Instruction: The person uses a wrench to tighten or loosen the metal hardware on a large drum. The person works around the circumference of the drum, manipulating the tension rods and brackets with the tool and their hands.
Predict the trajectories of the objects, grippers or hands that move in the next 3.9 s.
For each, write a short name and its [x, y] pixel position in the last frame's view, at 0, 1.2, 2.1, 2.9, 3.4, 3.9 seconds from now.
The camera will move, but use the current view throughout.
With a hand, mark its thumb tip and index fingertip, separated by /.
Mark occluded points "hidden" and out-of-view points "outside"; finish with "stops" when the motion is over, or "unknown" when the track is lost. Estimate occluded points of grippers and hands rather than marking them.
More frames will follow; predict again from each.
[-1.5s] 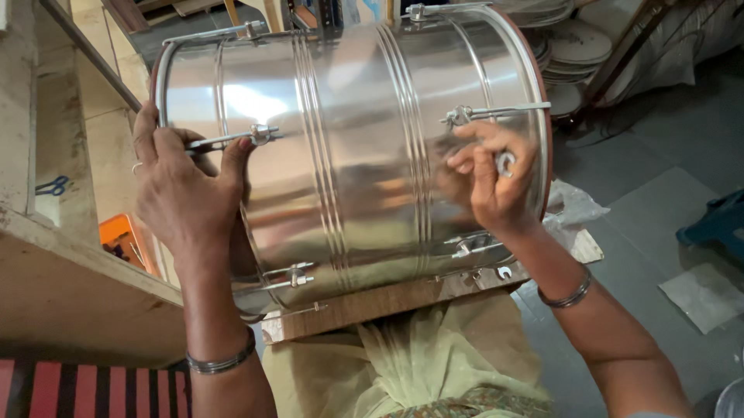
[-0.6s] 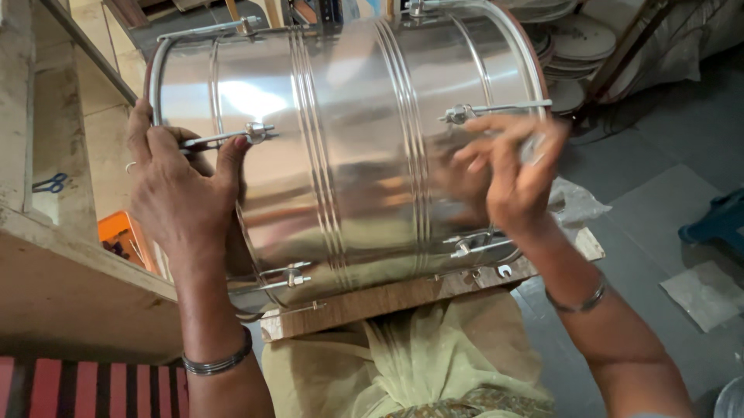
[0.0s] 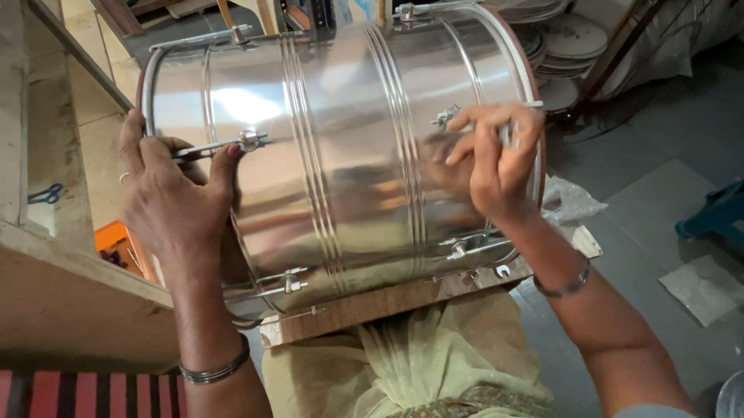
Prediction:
steel open-ended wrench: [493, 130] [513, 93] [498, 70] [490, 79] [316, 101] [270, 85]
hooked metal tension rod with nut: [219, 146] [220, 145] [218, 155] [220, 153] [233, 155] [231, 156]
left hand: [235, 151]/[177, 160] [234, 149]/[176, 160] [232, 160]/[173, 167] [235, 153]/[178, 164] [246, 161]/[191, 171] [249, 157]/[193, 170]
right hand: [482, 120]/[491, 110] [534, 72]/[537, 56] [517, 35]/[518, 22] [505, 59]/[506, 52] [307, 66]/[310, 56] [245, 85]/[254, 62]

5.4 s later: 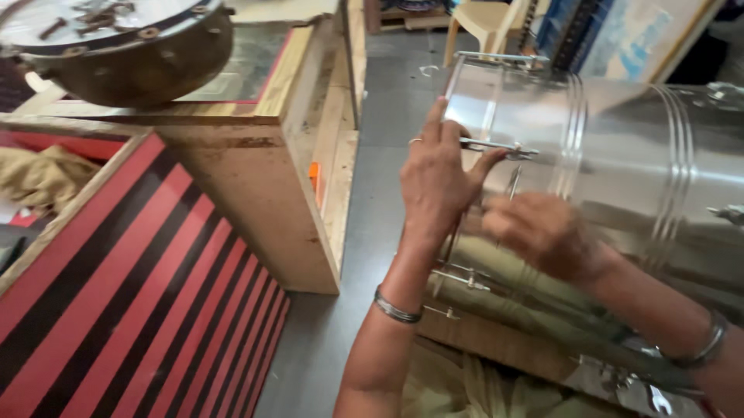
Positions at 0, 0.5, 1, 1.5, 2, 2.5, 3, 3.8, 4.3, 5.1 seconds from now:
steel open-ended wrench: [511, 195] [612, 112] [549, 114] [549, 117] [547, 138] [565, 152] [614, 211] [586, 94] [655, 149] [560, 143]
right hand: [486, 225]/[493, 222] [638, 76]/[643, 63] [548, 77]/[555, 73] [551, 84]/[555, 77] [520, 146]/[533, 122] [534, 144]/[560, 120] [579, 149]/[551, 168] [601, 47]/[594, 55] [680, 111]/[638, 115] [566, 107]/[543, 112]

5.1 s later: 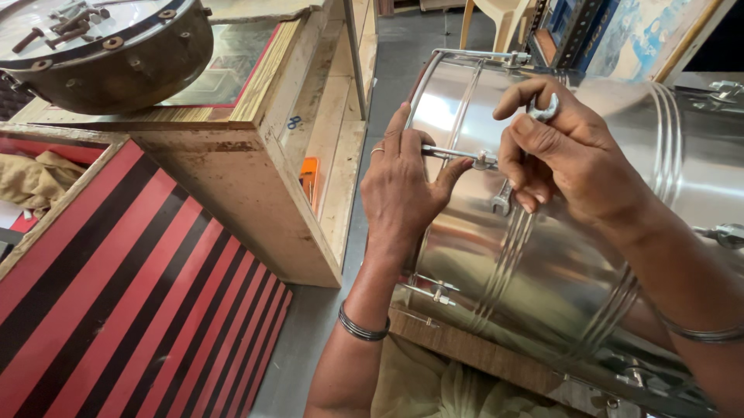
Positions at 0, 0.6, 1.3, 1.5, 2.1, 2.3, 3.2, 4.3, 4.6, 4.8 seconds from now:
steel open-ended wrench: [522, 157] [563, 116] [568, 122] [562, 119] [525, 120] [519, 111] [540, 115] [481, 178] [500, 165] [513, 156]
left hand: [473, 162]/[422, 147] [474, 163]/[424, 146] [474, 163]/[425, 149] [472, 162]/[425, 146] [474, 163]/[423, 148] [476, 164]/[423, 147] [476, 163]/[424, 148] [467, 169]/[432, 146] [456, 173]/[432, 144] [479, 163]/[431, 147]
right hand: [527, 117]/[505, 121] [578, 71]/[572, 77] [590, 75]/[582, 77] [574, 77]/[573, 81] [523, 86]/[529, 83] [513, 76]/[520, 60] [537, 90]/[542, 84] [463, 177]/[480, 157] [452, 182]/[462, 176] [485, 157]/[510, 135]

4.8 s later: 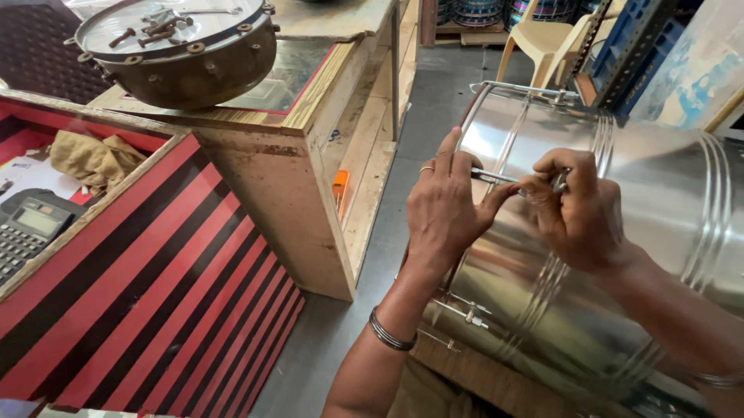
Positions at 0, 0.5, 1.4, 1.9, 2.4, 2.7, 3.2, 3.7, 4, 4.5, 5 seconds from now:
steel open-ended wrench: [551, 186] [595, 152] [596, 140] [561, 159] [605, 146] [569, 155] [591, 144] [590, 140] [557, 159] [564, 175] [578, 142]
right hand: [523, 184]/[550, 166] [612, 104]/[608, 119] [600, 109]/[617, 85] [551, 147]/[569, 128] [604, 124]/[628, 117] [553, 148]/[569, 129] [605, 117]/[623, 102] [589, 114]/[601, 97] [547, 150]/[561, 127] [555, 159]/[571, 137] [580, 108]/[587, 96]

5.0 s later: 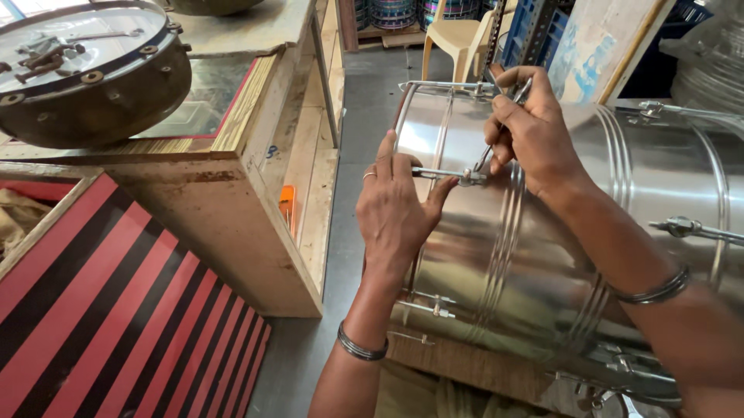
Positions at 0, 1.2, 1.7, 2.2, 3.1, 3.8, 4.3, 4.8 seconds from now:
steel open-ended wrench: [501, 128] [532, 113] hidden hidden [528, 120] [490, 131] [519, 110] [453, 210]
hooked metal tension rod with nut: [442, 174] [441, 174] [427, 170] [438, 173] stops
right hand: [498, 96]/[502, 85] [547, 86]/[553, 72] [450, 187]/[445, 186] [443, 203]/[434, 197] [532, 83]/[533, 72] [481, 109]/[485, 104] [538, 77]/[544, 70] [443, 205]/[447, 205]

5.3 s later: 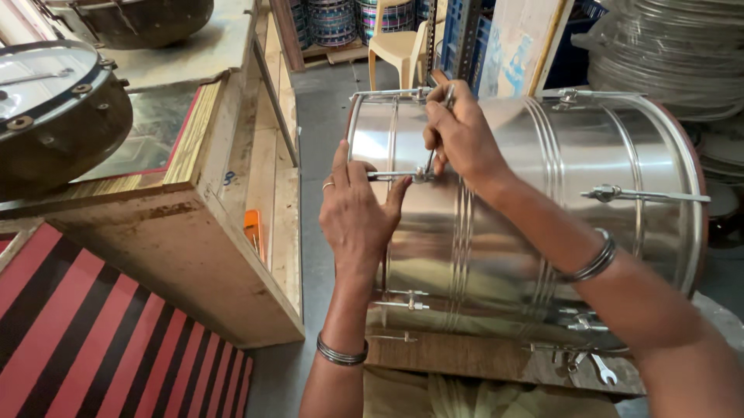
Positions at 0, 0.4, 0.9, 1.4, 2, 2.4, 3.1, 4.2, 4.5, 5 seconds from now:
steel open-ended wrench: [439, 130] [451, 178] [478, 124] [485, 129] [474, 147] [444, 153] [435, 181] [453, 159] [445, 131] [444, 137]
left hand: [409, 179]/[365, 175] [405, 181]/[358, 178] [354, 180]/[337, 169] [354, 180]/[340, 179] [350, 185]/[331, 153] [352, 185]/[334, 155] [351, 187]/[332, 156] stops
right hand: [429, 100]/[428, 101] [420, 179]/[430, 175] [482, 101]/[478, 104] [485, 112]/[483, 111] [467, 138]/[469, 134] [430, 144]/[436, 141] [417, 175]/[424, 165] [441, 149]/[443, 140] [444, 94]/[445, 99] [427, 130]/[430, 127]

